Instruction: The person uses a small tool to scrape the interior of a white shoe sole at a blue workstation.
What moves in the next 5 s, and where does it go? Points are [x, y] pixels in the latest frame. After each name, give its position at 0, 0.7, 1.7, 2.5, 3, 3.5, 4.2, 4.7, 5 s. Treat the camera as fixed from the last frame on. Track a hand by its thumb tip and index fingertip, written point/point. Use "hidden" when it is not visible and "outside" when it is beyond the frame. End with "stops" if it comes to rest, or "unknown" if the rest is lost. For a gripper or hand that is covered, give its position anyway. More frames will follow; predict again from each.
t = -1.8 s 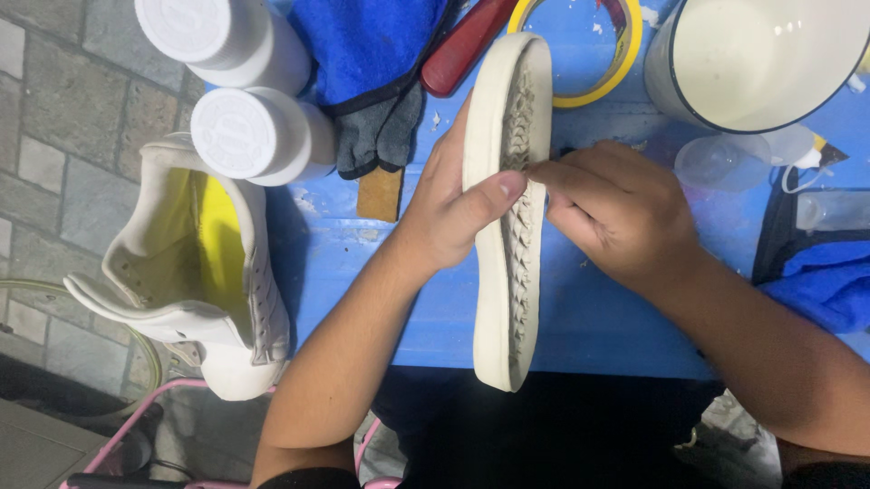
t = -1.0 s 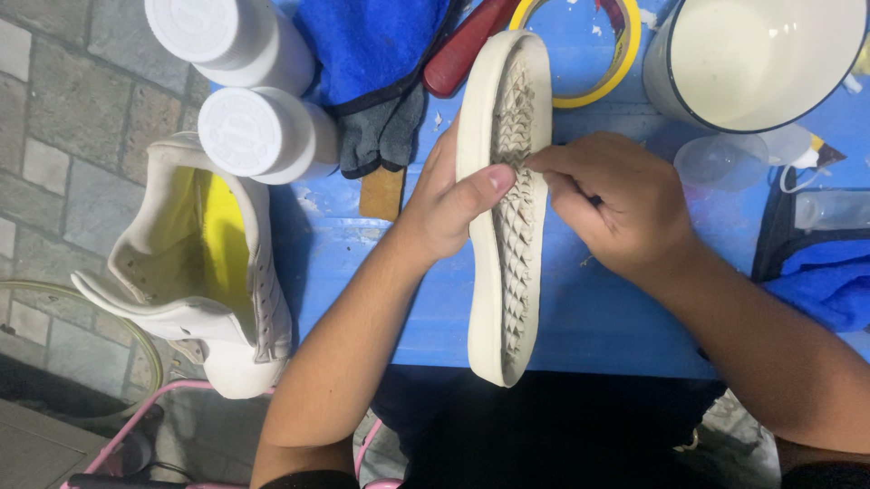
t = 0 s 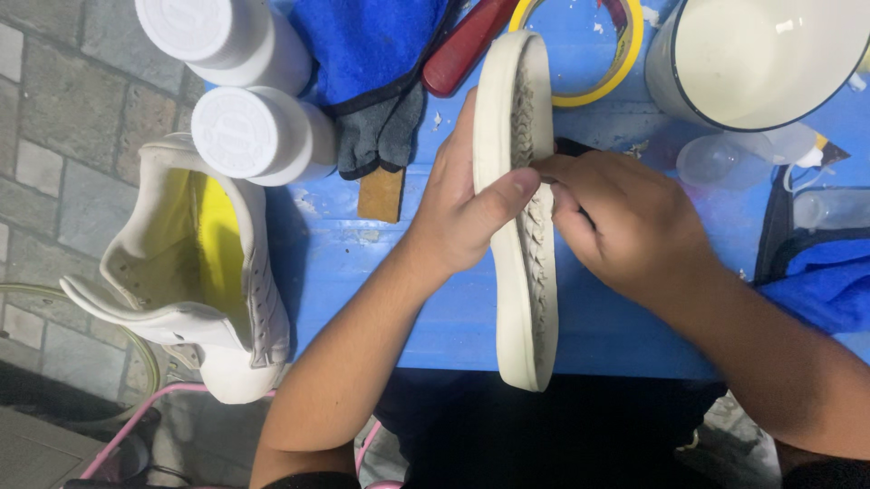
white shoe sole: [519, 212] [516, 236] [515, 242] [508, 238] [509, 235] [510, 245] [514, 244] [511, 235] [513, 237]
small yellow and black scraping tool: [582, 212] hidden [570, 168] [599, 192] [591, 198] [614, 212] [579, 198] [555, 183] [557, 189]
left hand: [527, 184]/[524, 99] [516, 181]/[517, 84] [499, 192]/[526, 132] [486, 195]/[531, 122] [488, 195]/[519, 98] [495, 200]/[541, 116] [505, 196]/[541, 78] [502, 186]/[533, 100] [504, 192]/[531, 79]
right hand: [555, 192]/[546, 164] [558, 203]/[540, 180] [585, 172]/[570, 151] [570, 193]/[570, 163] [558, 191]/[557, 169] [573, 189]/[553, 176] [577, 187]/[560, 180] [569, 189]/[563, 179] [566, 195]/[560, 185]

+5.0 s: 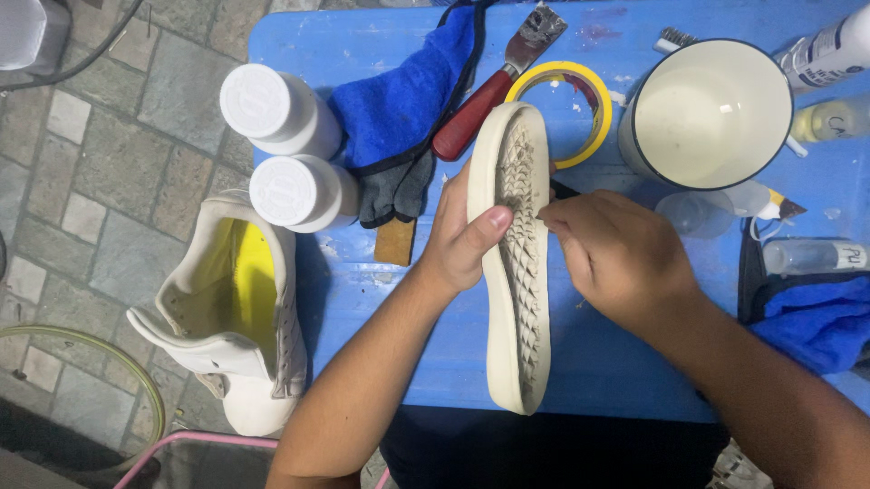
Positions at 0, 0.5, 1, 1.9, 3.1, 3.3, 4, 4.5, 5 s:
white shoe sole: [514, 258] [515, 259] [514, 261] [517, 255] [517, 254] [518, 255] [517, 262] [498, 297] [484, 313]
small yellow and black scraping tool: [549, 220] [567, 229] [571, 226] [570, 243] [564, 237] [579, 221] hidden hidden [562, 253]
left hand: [505, 215]/[525, 136] [506, 215]/[530, 153] [505, 216]/[529, 133] [510, 210]/[527, 152] [511, 210]/[526, 147] [509, 211]/[529, 154] [493, 233]/[464, 151] [549, 307]/[557, 279] [526, 292]/[515, 281]
right hand: [557, 226]/[552, 216] [535, 221]/[555, 222] [535, 231]/[556, 221] [557, 225]/[551, 215] [543, 242]/[549, 241] [561, 229]/[566, 217] [580, 219]/[563, 208] [561, 246]/[550, 242] [532, 248]/[527, 250]

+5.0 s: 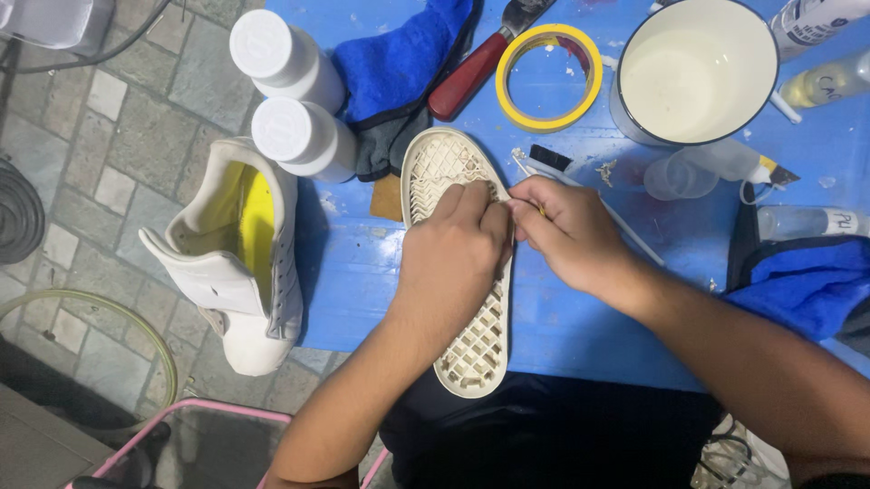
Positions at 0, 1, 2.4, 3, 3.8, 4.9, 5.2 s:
left hand: [501, 239]/[490, 226] [498, 228]/[488, 223] [508, 228]/[493, 217] [493, 233]/[488, 218] [502, 227]/[490, 219] [484, 232]/[485, 221] [497, 230]/[487, 209]

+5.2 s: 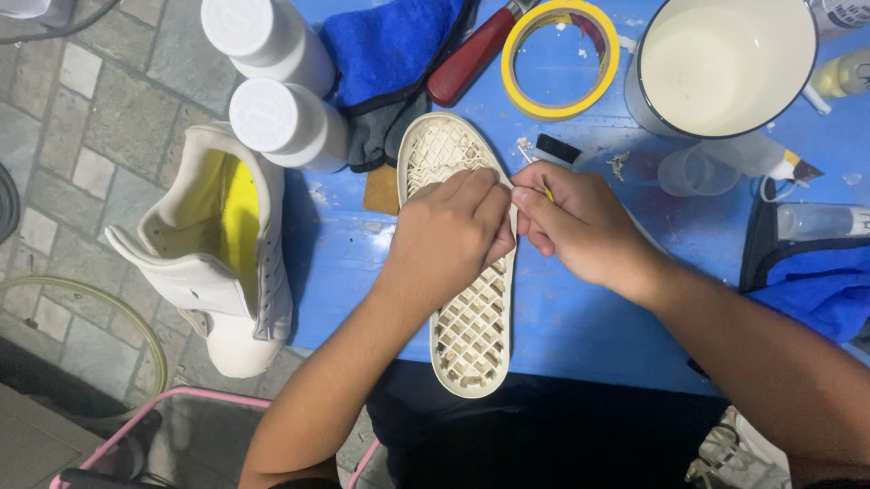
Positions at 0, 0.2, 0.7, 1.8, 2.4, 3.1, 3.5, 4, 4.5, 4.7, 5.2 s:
white shoe sole: [462, 254] [463, 252] [484, 241] [498, 218] stops
small yellow and black scraping tool: [549, 194] [554, 194] [578, 191] [554, 202] [538, 201] [526, 193] [527, 190] [543, 206] [523, 191] hidden hidden
left hand: [510, 224]/[501, 201] [504, 220]/[497, 202] [446, 163]/[518, 98] [487, 104]/[532, 79] [483, 106]/[521, 77] [488, 108]/[525, 79] stops
right hand: [518, 193]/[519, 214] [523, 191]/[517, 211] [545, 188]/[516, 199] [544, 206]/[540, 185] [522, 203]/[520, 180] [522, 208]/[521, 185] [523, 201]/[521, 178] [525, 207]/[528, 186] [519, 203]/[521, 183] [517, 203]/[519, 181] [548, 170]/[550, 152]

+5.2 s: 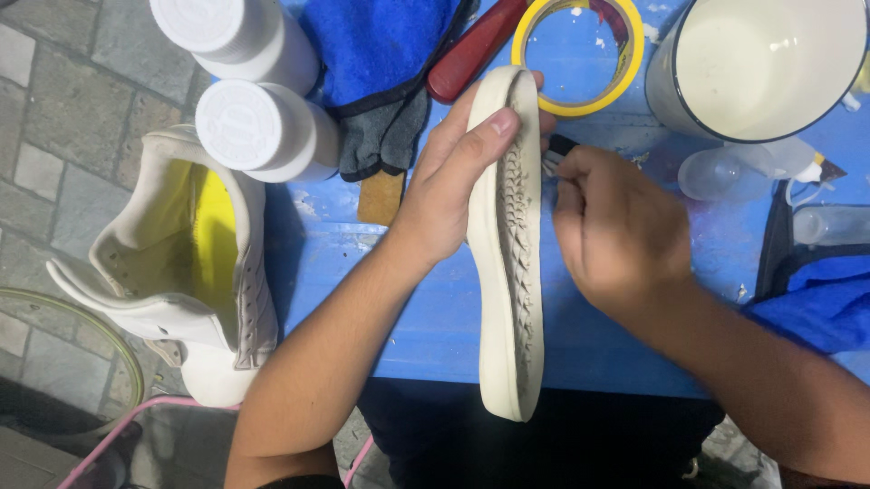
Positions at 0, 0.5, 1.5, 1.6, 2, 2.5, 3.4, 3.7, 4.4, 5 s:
small yellow and black scraping tool: hidden hidden [577, 228] [533, 204] [532, 201] [543, 205] [562, 211] [562, 219] [563, 239] [558, 230]
right hand: [561, 184]/[565, 165] [563, 238]/[537, 209] [549, 211]/[545, 198] [554, 208]/[538, 195] [552, 200]/[532, 186] [529, 214]/[534, 207] [546, 212]/[550, 202] [540, 219]/[537, 205] [532, 219]/[533, 212] [530, 215]/[544, 217]

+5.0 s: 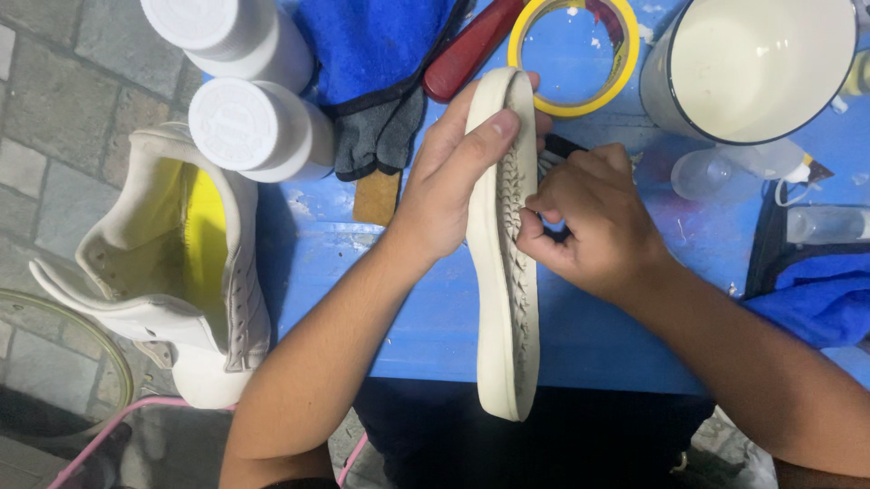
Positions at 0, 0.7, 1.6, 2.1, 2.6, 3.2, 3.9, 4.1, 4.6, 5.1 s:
white shoe sole: [504, 244] [511, 248] [511, 246] [507, 251] [501, 266] [499, 273] [514, 258] [509, 251] [504, 247] [504, 245]
small yellow and black scraping tool: [555, 231] [578, 238] [561, 237] [562, 242] [587, 202] [548, 222] [553, 261] [543, 256] [529, 247] [554, 254]
left hand: [501, 122]/[533, 82] [508, 128]/[540, 89] [509, 126]/[538, 82] [502, 127]/[535, 86] [511, 206]/[538, 99] [463, 197]/[533, 88] [492, 181]/[546, 78] [487, 174]/[539, 81] [480, 167]/[532, 80] [481, 169]/[531, 77]
right hand: [526, 215]/[540, 218] [541, 240]/[555, 230] [537, 216]/[551, 222] [536, 235]/[553, 232] [564, 204]/[566, 195] [547, 228]/[553, 216] [565, 269]/[558, 257] [561, 268]/[545, 250] [554, 251]/[535, 240] [557, 259]/[543, 239]

